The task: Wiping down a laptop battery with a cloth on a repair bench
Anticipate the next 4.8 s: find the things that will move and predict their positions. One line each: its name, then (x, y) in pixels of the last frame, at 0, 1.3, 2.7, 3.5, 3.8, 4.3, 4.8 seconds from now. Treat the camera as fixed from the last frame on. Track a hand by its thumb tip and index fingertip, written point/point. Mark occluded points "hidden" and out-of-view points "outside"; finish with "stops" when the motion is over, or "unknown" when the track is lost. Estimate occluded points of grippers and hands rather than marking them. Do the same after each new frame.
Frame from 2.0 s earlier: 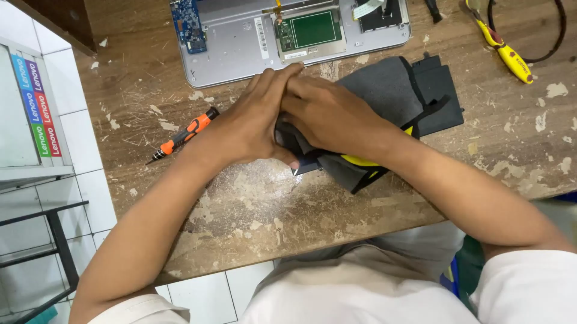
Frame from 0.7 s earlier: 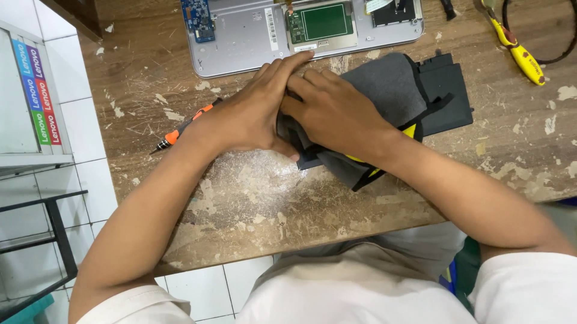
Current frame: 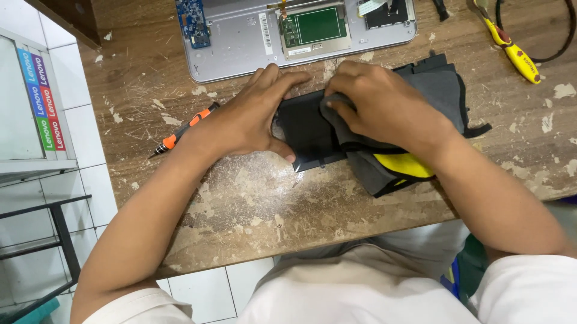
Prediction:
grey and yellow cloth: (406, 135) (381, 117) (399, 114) (379, 116) (399, 114) (401, 113) (417, 111)
left hand: (293, 165)/(308, 77) (292, 164)/(315, 71) (291, 167)/(307, 93) (296, 184)/(304, 104) (295, 181)/(304, 102) (297, 185)/(303, 102) (300, 182)/(306, 102)
right hand: (332, 102)/(330, 97) (291, 124)/(292, 117) (327, 139)/(325, 132) (291, 143)/(288, 142) (323, 143)/(312, 136) (317, 140)/(308, 134) (339, 134)/(333, 130)

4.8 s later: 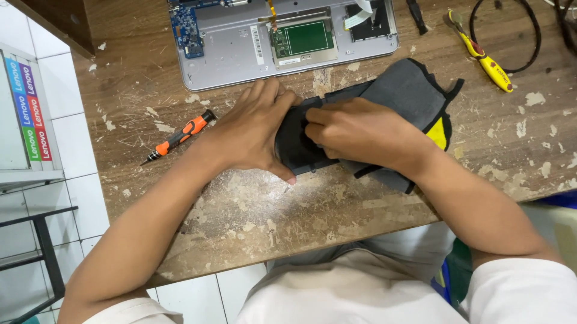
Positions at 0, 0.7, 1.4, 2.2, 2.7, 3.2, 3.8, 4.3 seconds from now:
grey and yellow cloth: (401, 117) (380, 126) (426, 126) (384, 146) (380, 149) (388, 158) (402, 171) (374, 123)
left hand: (292, 186)/(297, 109) (288, 190)/(294, 110) (291, 189)/(298, 108) (293, 188)/(303, 104) (291, 186)/(300, 104) (292, 184)/(297, 105) (293, 181)/(299, 96) (292, 171)/(296, 84)
right hand: (328, 140)/(322, 136) (303, 144)/(302, 141) (356, 121)/(354, 109) (337, 90)/(339, 98) (336, 93)/(340, 100) (336, 109)/(340, 112) (347, 129)/(351, 133) (309, 133)/(303, 139)

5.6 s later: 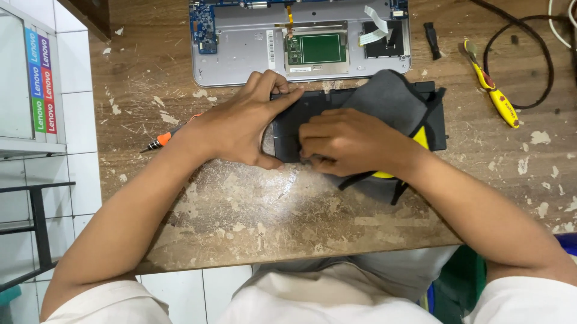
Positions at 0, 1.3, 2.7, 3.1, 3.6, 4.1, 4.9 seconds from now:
grey and yellow cloth: (383, 126) (414, 129) (359, 138) (359, 139) (407, 130) (405, 130) (371, 137)
left hand: (280, 173)/(300, 87) (288, 171)/(305, 88) (271, 182)/(303, 89) (269, 182)/(301, 90) (287, 174)/(299, 93) (286, 169)/(300, 92) (282, 178)/(302, 93)
right hand: (309, 156)/(310, 155) (339, 137)/(334, 136) (292, 151)/(285, 150) (289, 151)/(286, 151) (345, 140)/(335, 136) (335, 143)/(327, 140) (293, 148)/(291, 151)

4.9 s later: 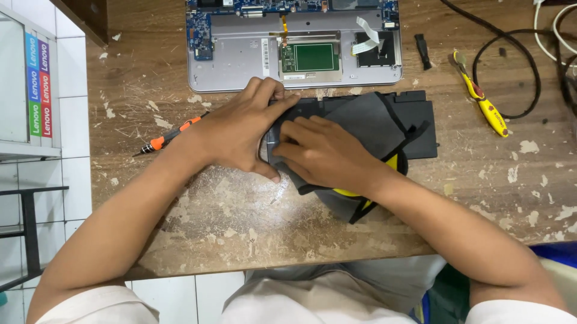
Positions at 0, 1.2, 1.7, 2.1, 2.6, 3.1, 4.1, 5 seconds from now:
grey and yellow cloth: (362, 144) (391, 145) (426, 152) (406, 152) (437, 159) (439, 155) (414, 153) (399, 143)
black laptop battery: (352, 130) (348, 129) (358, 131) (336, 142) (352, 139) (302, 151) (302, 149) (288, 155)
left hand: (274, 184)/(295, 100) (280, 179)/(297, 97) (275, 178)/(299, 95) (254, 183)/(277, 110) (295, 187)/(309, 103) (273, 196)/(267, 122) (303, 191)/(325, 109) (290, 196)/(318, 122)
right hand: (285, 154)/(284, 157) (324, 151)/(312, 141) (375, 123)/(366, 115) (347, 120)/(341, 107) (409, 123)/(396, 114) (409, 111)/(400, 104) (355, 118)/(357, 108) (333, 131)/(329, 117)

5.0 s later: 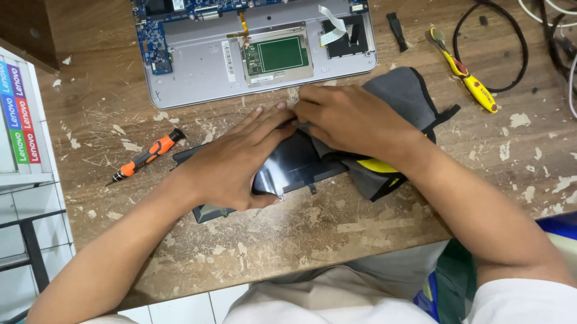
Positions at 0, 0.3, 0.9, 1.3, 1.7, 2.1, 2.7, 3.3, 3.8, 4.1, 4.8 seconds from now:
grey and yellow cloth: (383, 135) (400, 134) (386, 130) (392, 137) (400, 136) (400, 142) (378, 148) (378, 153) (372, 154) (380, 149) (406, 110)
left hand: (277, 204)/(295, 124) (277, 204)/(295, 125) (275, 207)/(296, 128) (275, 205)/(295, 130) (274, 206)/(296, 129) (274, 207)/(296, 131) (274, 208)/(294, 131) (275, 211)/(284, 133) (274, 214)/(267, 162) (274, 210)/(265, 163) (273, 211)/(263, 165)
right hand: (313, 130)/(307, 117) (341, 115)/(336, 110) (312, 120)/(303, 112) (321, 113)/(316, 107) (332, 112)/(326, 106) (329, 120)/(326, 114) (306, 121)/(315, 116) (308, 130)/(318, 123) (301, 121)/(313, 119) (311, 131)/(317, 121) (337, 129)/(334, 112)

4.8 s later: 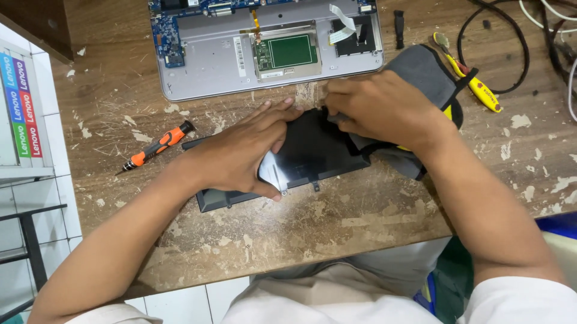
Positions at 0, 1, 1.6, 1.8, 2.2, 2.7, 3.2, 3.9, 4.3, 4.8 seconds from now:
grey and yellow cloth: (410, 108) (414, 108) (413, 101) (406, 99) (403, 98) (393, 101) (415, 106) (404, 119) (393, 106) (401, 111)
right hand: (343, 125)/(340, 109) (341, 121)/(338, 102) (341, 115)/(342, 108) (335, 108)/(338, 113) (333, 117)/(333, 114) (315, 114)/(318, 112) (351, 121)/(352, 108) (361, 100)/(358, 90) (324, 112)/(314, 106) (335, 111)/(325, 106)

